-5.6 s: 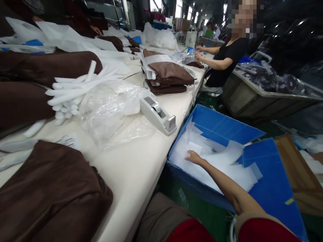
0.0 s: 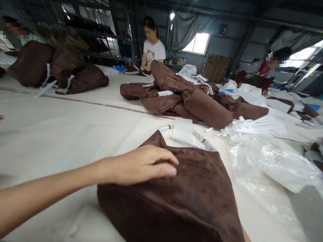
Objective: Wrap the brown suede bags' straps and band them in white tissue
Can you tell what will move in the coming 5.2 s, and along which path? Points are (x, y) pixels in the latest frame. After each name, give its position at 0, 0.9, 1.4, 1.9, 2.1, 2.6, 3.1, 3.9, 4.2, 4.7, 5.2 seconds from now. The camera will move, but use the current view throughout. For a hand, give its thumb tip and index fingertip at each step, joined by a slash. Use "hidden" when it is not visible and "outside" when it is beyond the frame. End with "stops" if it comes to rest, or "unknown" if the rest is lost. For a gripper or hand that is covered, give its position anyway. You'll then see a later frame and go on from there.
brown suede handbag: (174, 192) (180, 189) (182, 188) (191, 209) (183, 190) (179, 187) (193, 197) (187, 181) (187, 181) (186, 185) (192, 187)

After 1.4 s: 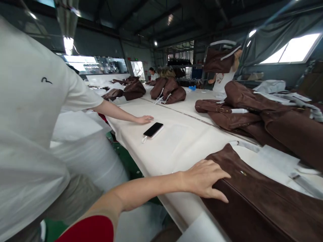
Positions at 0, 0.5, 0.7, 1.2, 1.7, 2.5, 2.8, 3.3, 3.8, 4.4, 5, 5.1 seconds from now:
brown suede handbag: (262, 198) (276, 221) (259, 204) (254, 199) (273, 219) (265, 201) (266, 200) (265, 201) (274, 208) (270, 209) (267, 204) (276, 209)
left hand: (234, 207)/(231, 180) (226, 204)/(237, 180) (221, 200)/(244, 184) (223, 193)/(231, 181) (205, 183)/(220, 167) (235, 212)/(271, 195) (242, 198)/(269, 200) (251, 207)/(271, 212) outside/(250, 240) (228, 218)/(238, 217) (245, 220)/(254, 221) (243, 218)/(248, 220)

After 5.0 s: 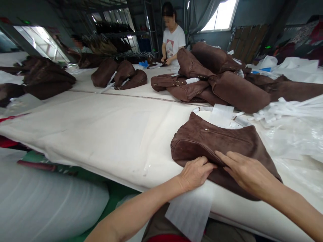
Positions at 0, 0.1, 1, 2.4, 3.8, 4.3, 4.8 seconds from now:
brown suede handbag: (222, 152) (227, 152) (229, 158) (219, 150) (224, 154) (227, 153) (223, 143)
white tissue sheet: (133, 138) (133, 138) (133, 138) (133, 138) (121, 138) (142, 115) (232, 168)
left hand: (211, 170)/(216, 167) (210, 170)/(213, 168) (175, 149)/(171, 150) (198, 147)/(205, 136) (160, 128)/(157, 121) (132, 125)/(134, 119) (214, 183)/(223, 184)
right hand: (229, 163)/(214, 153) (231, 172)/(211, 160) (222, 180)/(198, 170) (286, 146)/(295, 125) (221, 180)/(216, 155) (230, 157)/(221, 155) (233, 156)/(223, 153)

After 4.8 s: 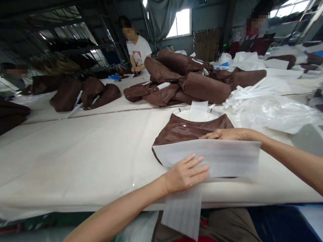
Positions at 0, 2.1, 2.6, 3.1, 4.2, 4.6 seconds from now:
brown suede handbag: (199, 138) hidden hidden (198, 139) (193, 134) (189, 139)
white tissue sheet: (209, 158) hidden (218, 156) (210, 165) (219, 164) (209, 171)
white foam rod: hidden (240, 85) (265, 69) (271, 198) (230, 158) hidden
right hand: (209, 147)/(203, 146) (234, 97)/(235, 93) (260, 73)/(261, 72) (311, 168)/(318, 183) (242, 156)/(245, 153) (210, 162)/(199, 153)

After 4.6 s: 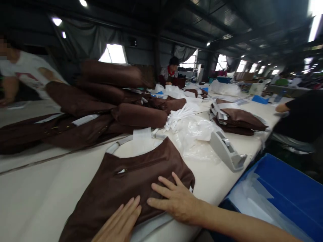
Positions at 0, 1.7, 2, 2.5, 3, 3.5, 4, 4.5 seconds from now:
brown suede handbag: (134, 190) (149, 186) (147, 188) (142, 193) (150, 188) (152, 185) (150, 186) (146, 189)
long white tissue band: (142, 141) (139, 141) (135, 138) (141, 179) (141, 183) outside outside (143, 197)
left hand: (128, 224)/(143, 208) (148, 222)/(151, 192) (146, 222)/(151, 192) (145, 213)/(140, 195) (144, 209)/(148, 189) (144, 205)/(148, 187) (142, 209)/(146, 193) (131, 213)/(145, 202)
right hand: (165, 208)/(150, 202) (142, 133)/(143, 135) (139, 137)/(140, 136) (155, 185)/(139, 184) (165, 213)/(146, 213) outside outside (149, 188)/(154, 193)

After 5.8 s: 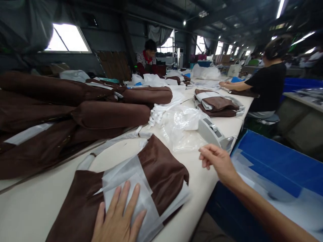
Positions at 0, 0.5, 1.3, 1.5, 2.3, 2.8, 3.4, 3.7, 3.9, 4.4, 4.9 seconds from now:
piece of clear tape: hidden (225, 134) (233, 147) (231, 163) (125, 182) (132, 169) (124, 160) (126, 168) (126, 171) (128, 180) (129, 187)
left hand: (137, 213)/(138, 189) (135, 213)/(137, 188) (139, 211)/(139, 188) (143, 214)/(141, 189) (146, 218)/(141, 192) (145, 218)/(140, 192) (142, 216)/(139, 191) (144, 213)/(140, 190) (144, 212)/(140, 189) (144, 215)/(141, 191) (146, 217)/(141, 191)
right hand: (200, 149)/(201, 156) (222, 134)/(226, 139) (232, 147)/(237, 152) (230, 160)/(238, 170) (138, 179)/(139, 179) (130, 169)/(139, 168) (131, 159)/(139, 164) unknown

